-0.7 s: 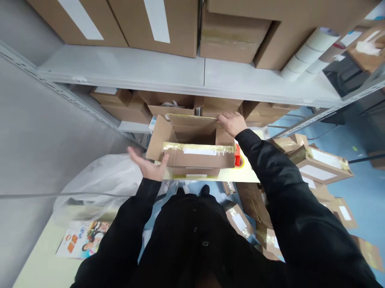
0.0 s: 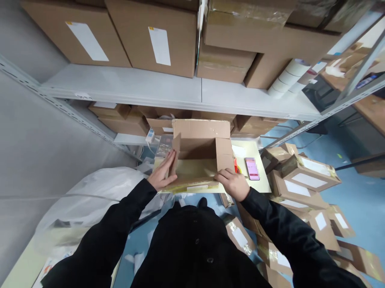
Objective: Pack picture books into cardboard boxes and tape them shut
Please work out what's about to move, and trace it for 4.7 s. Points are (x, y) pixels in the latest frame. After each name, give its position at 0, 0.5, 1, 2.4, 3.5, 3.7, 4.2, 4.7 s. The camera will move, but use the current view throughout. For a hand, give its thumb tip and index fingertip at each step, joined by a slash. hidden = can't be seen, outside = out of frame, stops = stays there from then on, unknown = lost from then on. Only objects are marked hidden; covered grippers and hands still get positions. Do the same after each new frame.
left hand: (174, 174)/(175, 156) (180, 181)/(183, 163) (174, 173)/(182, 171) (179, 172)/(170, 156) (173, 155)/(170, 148) (174, 147)/(171, 146) (179, 149)/(178, 144) (172, 152)/(171, 148)
right hand: (221, 178)/(215, 179) (229, 173)/(223, 173) (226, 181)/(221, 180) (227, 162)/(226, 150) (233, 154)/(231, 151) (233, 150)/(231, 152) (231, 157)/(229, 154) (227, 155)/(224, 153)

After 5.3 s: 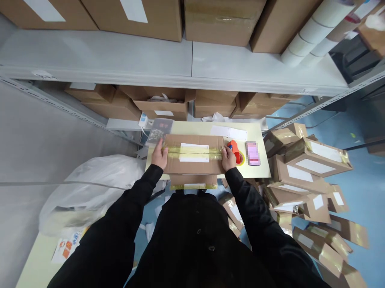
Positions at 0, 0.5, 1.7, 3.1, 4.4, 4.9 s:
brown cardboard box with white labels: (194, 157) (197, 155) (177, 168) (177, 168) (210, 151) (211, 150)
blue and orange tape dispenser: (235, 152) (234, 151) (180, 147) (195, 154) (253, 156) (260, 152)
left hand: (169, 148)/(163, 138) (202, 174)/(199, 152) (169, 151)/(177, 146) (160, 151)/(159, 148) (228, 178)/(221, 149) (230, 179)/(231, 162)
right hand: (223, 148)/(223, 146) (234, 150)/(231, 149) (192, 136)/(201, 145) (202, 147)/(211, 152) (253, 153)/(259, 158) (232, 155)/(236, 156)

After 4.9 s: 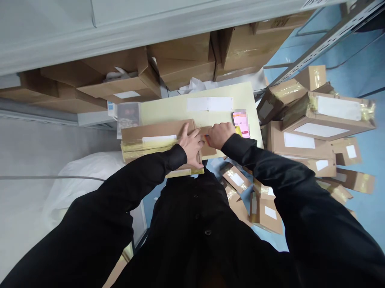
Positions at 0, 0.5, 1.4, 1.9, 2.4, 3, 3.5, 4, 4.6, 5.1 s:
brown cardboard box with white labels: (161, 145) (155, 148) (144, 159) (147, 159) (156, 149) (143, 162) (147, 154) (158, 150) (168, 145) (174, 140)
blue and orange tape dispenser: (237, 131) (231, 132) (199, 153) stops
left hand: (205, 167)/(207, 146) (198, 170)/(203, 133) (119, 167)/(125, 154) (109, 150)/(117, 134) unknown
right hand: (205, 138)/(212, 137) (232, 146)/(237, 140) (181, 173)/(187, 138) (185, 123)/(191, 121) (191, 165)/(196, 138) (203, 140)/(203, 127) (179, 170)/(173, 149) (185, 185)/(185, 177) (150, 175)/(129, 162) (150, 174)/(128, 163)

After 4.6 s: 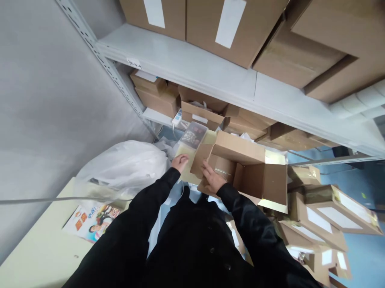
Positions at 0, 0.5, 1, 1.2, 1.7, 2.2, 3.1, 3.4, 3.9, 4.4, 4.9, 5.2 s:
brown cardboard box with white labels: (238, 171) (237, 170) (236, 171) (236, 171) (236, 183) (236, 183) (236, 174) (233, 173) (236, 163) stops
picture book in clear plastic sleeve: (192, 135) (194, 134) (186, 126) (196, 118) (261, 161) (241, 170) (238, 181) (238, 181) hidden hidden hidden hidden
left hand: (188, 160)/(189, 156) (184, 141)/(183, 141) (168, 128)/(166, 126) (172, 115)/(168, 111) (239, 143)/(237, 136) (225, 162)/(223, 160) (182, 161)/(193, 159) (198, 203)/(213, 175) (205, 167)/(205, 158) (226, 179)/(226, 163) (225, 174)/(223, 159) (228, 171)/(226, 152)
right hand: (209, 188)/(199, 169) (207, 187)/(198, 168) (207, 188)/(197, 168) (206, 190)/(202, 163) (276, 164)/(275, 151) (252, 169)/(256, 166) (263, 198)/(261, 180) (262, 213)/(263, 190) (256, 185)/(255, 183) (261, 163)/(262, 154) (253, 173)/(249, 165) (262, 179)/(260, 182)

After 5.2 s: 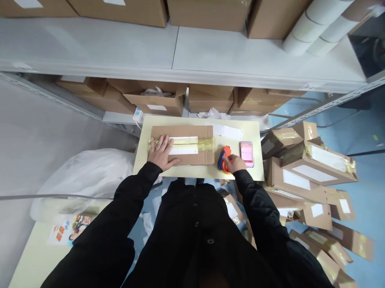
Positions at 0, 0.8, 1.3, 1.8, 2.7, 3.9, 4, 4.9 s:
brown cardboard box with white labels: (182, 146) (175, 157) (165, 156) (165, 156) (180, 150) (184, 148) (184, 147) (177, 149)
blue and orange tape dispenser: (225, 159) (164, 146) (170, 146) (180, 146) (229, 152) (247, 156) (234, 153) (225, 159)
left hand: (178, 158)/(172, 139) (174, 165)/(171, 148) (162, 141)/(161, 147) (151, 146)/(153, 148) (170, 161)/(160, 137) (217, 173)/(216, 156) (217, 172)/(216, 156) (157, 150)/(153, 142)
right hand: (221, 155)/(224, 158) (175, 139)/(188, 146) (178, 141)/(192, 147) (187, 142)/(200, 148) (234, 147)/(242, 153) (226, 152)/(228, 154) (228, 152)/(233, 155) (218, 169)/(223, 162)

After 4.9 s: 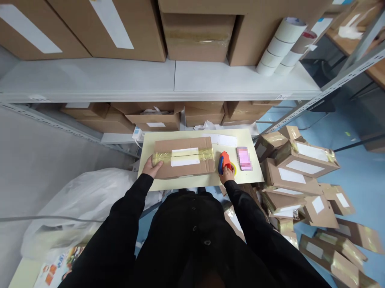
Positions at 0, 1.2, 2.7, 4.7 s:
brown cardboard box with white labels: (183, 157) (178, 157) (196, 152) (193, 159)
blue and orange tape dispenser: (226, 164) (221, 163) (224, 163) (209, 181)
left hand: (163, 161)/(158, 155) (160, 177)/(158, 166) (194, 152)/(186, 142) (199, 160)/(198, 155)
right hand: (221, 175)/(224, 168) (206, 172)/(211, 163) (219, 171)/(221, 169) (215, 178)/(206, 177)

